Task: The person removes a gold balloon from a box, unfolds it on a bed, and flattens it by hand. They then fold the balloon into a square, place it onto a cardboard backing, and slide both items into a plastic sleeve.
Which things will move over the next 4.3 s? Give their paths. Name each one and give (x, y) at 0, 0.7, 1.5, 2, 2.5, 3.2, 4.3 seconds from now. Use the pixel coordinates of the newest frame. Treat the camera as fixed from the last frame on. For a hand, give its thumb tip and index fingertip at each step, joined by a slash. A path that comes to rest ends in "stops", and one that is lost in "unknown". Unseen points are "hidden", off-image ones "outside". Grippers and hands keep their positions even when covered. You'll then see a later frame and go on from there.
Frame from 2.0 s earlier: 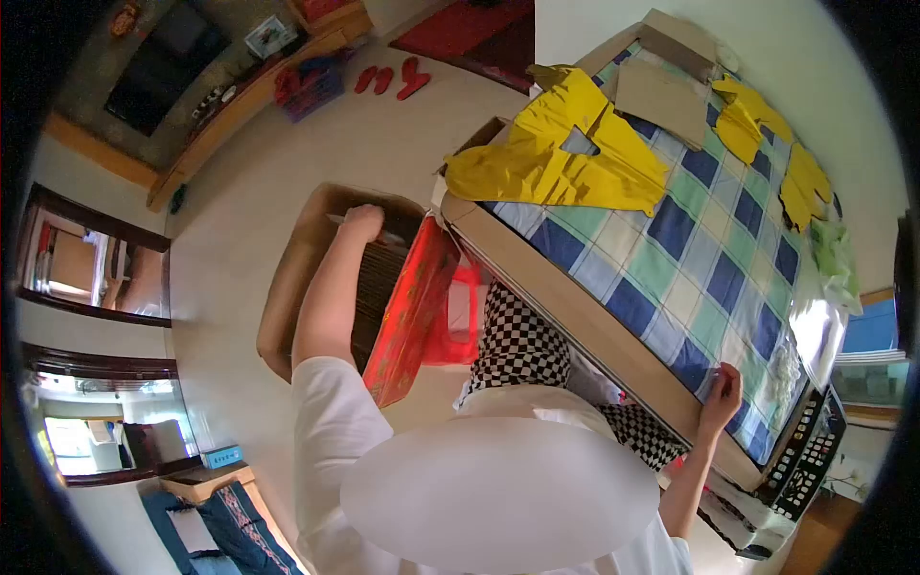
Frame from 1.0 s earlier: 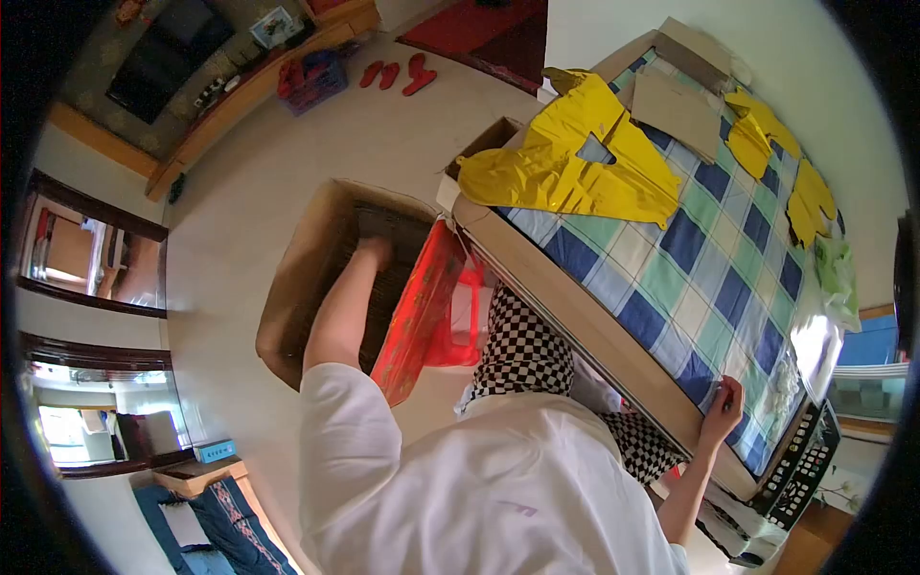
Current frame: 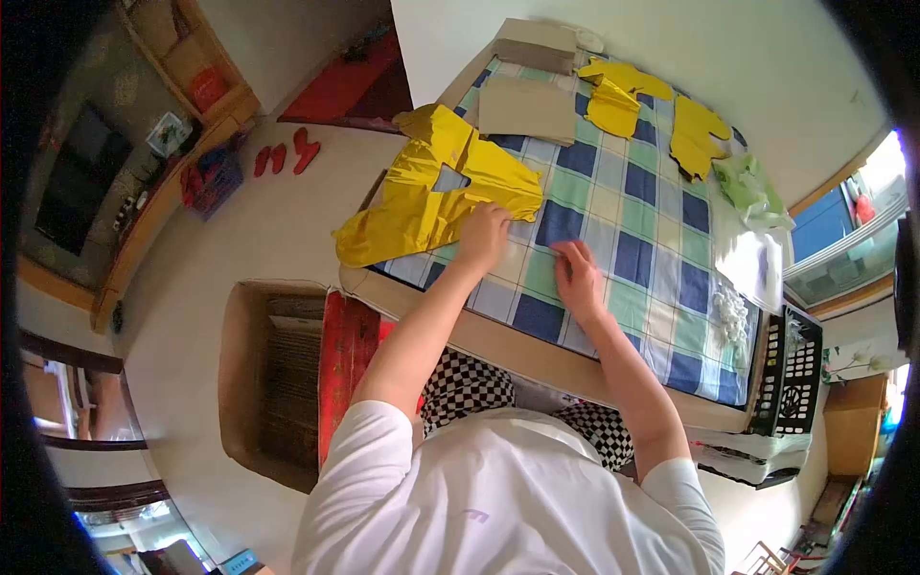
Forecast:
gold foil letter A balloon: (457, 197) (452, 199) (332, 179) (216, 66) (611, 264) (627, 262) (632, 245)
left hand: (505, 221)/(507, 217) (504, 220)/(495, 216) (260, 150)/(251, 149) (246, 81)/(237, 45) (609, 355)/(619, 335) (611, 356)/(615, 316) (632, 288)/(637, 265)
right hand: (563, 262)/(556, 246) (539, 242)/(525, 206) (533, 243)/(518, 219) (533, 242)/(525, 215) (687, 273)/(662, 264) (689, 283)/(708, 264) (692, 176)/(693, 172)

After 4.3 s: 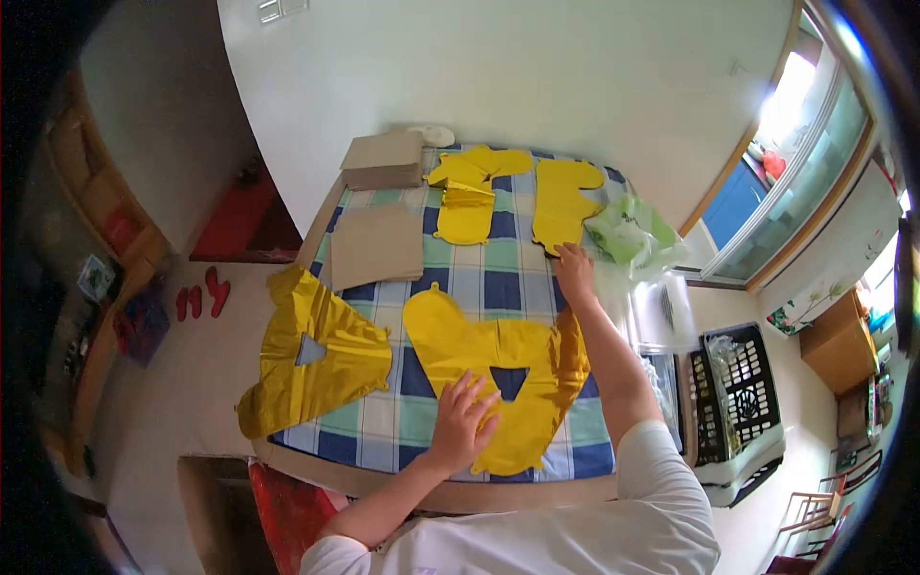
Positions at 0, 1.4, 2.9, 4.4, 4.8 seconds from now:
gold foil letter A balloon: (503, 359) (527, 375) (495, 363) (447, 355) (440, 352)
gold foil letter F balloon: (563, 201) (581, 171) (557, 272) (515, 358) (509, 356)
left hand: (497, 418)/(496, 396) (565, 274)/(562, 253) (471, 414)/(470, 392) (466, 413)/(466, 396) (466, 412)/(463, 388)
right hand: (557, 258)/(558, 251) (629, 125)/(630, 119) (562, 367)/(559, 358) (510, 457)/(504, 441) (561, 345)/(570, 335)

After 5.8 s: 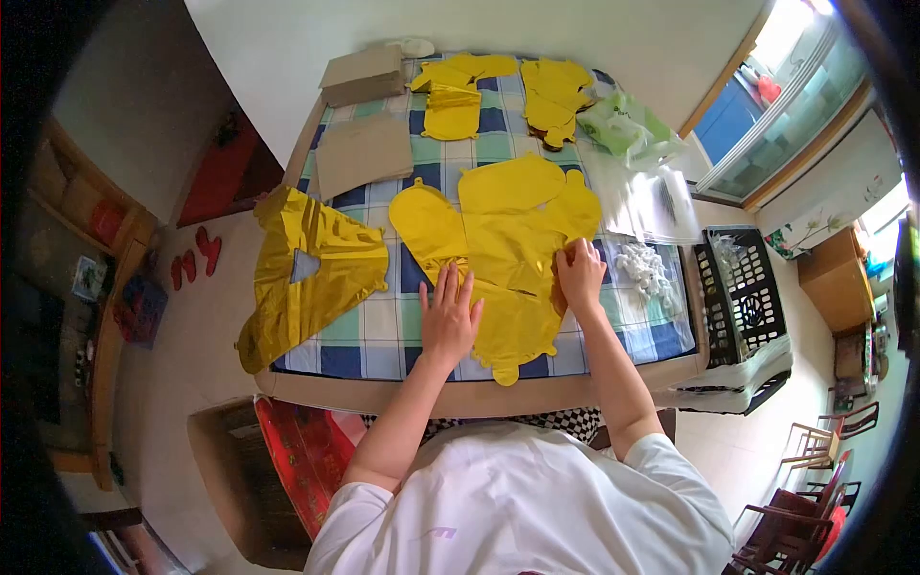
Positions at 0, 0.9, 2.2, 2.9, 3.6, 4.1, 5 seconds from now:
gold foil letter T balloon: (453, 98) (453, 98) (453, 98) (452, 87) (450, 92) (452, 87) (584, 28)
left hand: (479, 302)/(468, 271) (498, 303)/(493, 270) (491, 275)/(492, 250) (444, 132)/(444, 128) (447, 133)/(446, 133) (453, 131)/(455, 111) (575, 19)/outside
right hand: (562, 249)/(572, 249) (506, 252)/(505, 229) (515, 217)/(514, 191) (466, 137)/(454, 129) (464, 117)/(467, 118) (483, 90)/(484, 87) outside

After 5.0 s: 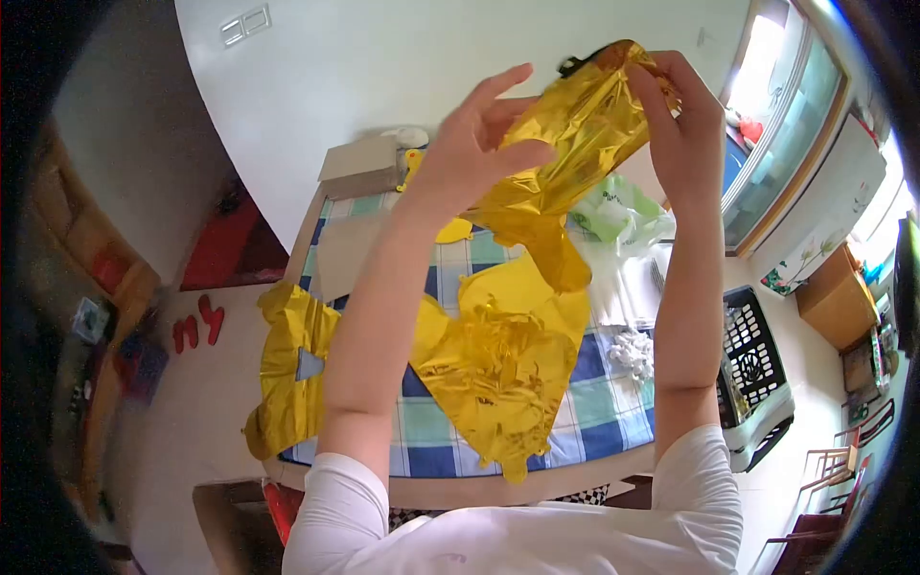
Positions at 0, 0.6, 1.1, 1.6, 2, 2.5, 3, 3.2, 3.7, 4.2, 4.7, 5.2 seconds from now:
gold foil letter T balloon: (568, 151) (532, 223) (516, 354) (516, 364) (521, 373) (519, 364) (519, 362) (518, 360) (514, 362) (512, 357) (510, 366) (510, 354)
left hand: (557, 158)/(535, 86) (541, 171)/(519, 151) (506, 406)/(512, 399) (487, 415)/(501, 409) (476, 418)/(486, 412) (525, 413)/(526, 379) (525, 415)/(526, 382) (524, 414)/(525, 381) (521, 413)/(519, 387) (522, 414)/(521, 386) (519, 409)/(518, 382) (526, 398)/(522, 370)
right hand: (632, 72)/(635, 67) (525, 319)/(528, 302) (554, 302)/(539, 275) (560, 362)/(556, 343) (559, 363)/(556, 345) (556, 364)/(556, 344) (570, 350)/(580, 331) (567, 349)/(577, 331) (566, 347)/(571, 332) (567, 356)/(567, 338) (535, 378)/(530, 358) (531, 361)/(527, 343)

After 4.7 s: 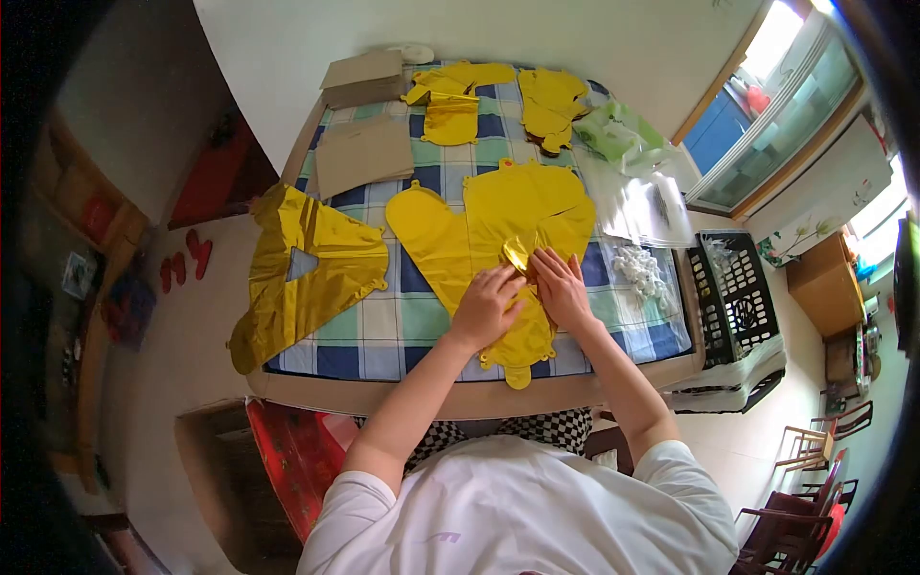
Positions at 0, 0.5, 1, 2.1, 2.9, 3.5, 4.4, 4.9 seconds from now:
gold foil letter A balloon: (437, 244) (437, 244) (437, 244) (437, 244) (437, 244) (437, 244) (437, 244) (465, 255)
gold foil letter T balloon: (520, 252) (521, 244) (518, 237) (503, 236) (512, 237) (506, 237) stops
right hand: (540, 278)/(535, 257) (537, 262)/(532, 242) (575, 170)/(580, 169) (516, 196)/(515, 173) (553, 171)/(562, 166) (494, 193)/(492, 169) (520, 198)/(520, 180) (569, 213)/(581, 208)

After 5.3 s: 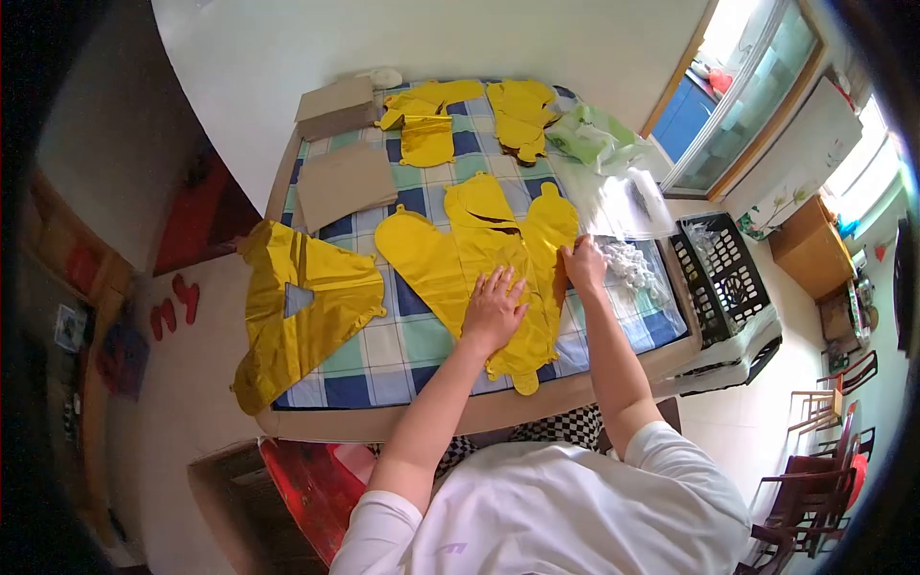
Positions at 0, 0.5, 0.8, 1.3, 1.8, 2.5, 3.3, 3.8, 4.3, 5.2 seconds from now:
gold foil letter A balloon: (463, 280) (467, 278) (468, 281) (473, 274) (466, 276) (472, 284) (466, 290) (488, 284) (499, 279) (494, 278)
left hand: (525, 306)/(521, 280) (523, 307)/(520, 282) (524, 308)/(521, 282) (526, 306)/(518, 283) (513, 265)/(512, 250) (515, 292)/(512, 273) (411, 272)/(382, 268) (427, 228)/(450, 227) (499, 264)/(479, 240) (464, 243)/(458, 224)
right hand: (563, 247)/(579, 243) (556, 234)/(561, 235) (539, 236)/(534, 223) (516, 254)/(515, 232) (517, 256)/(514, 232) (577, 353)/(551, 343) (514, 266)/(503, 245) (512, 265)/(503, 245) (514, 268)/(506, 251) (498, 255)/(494, 234)

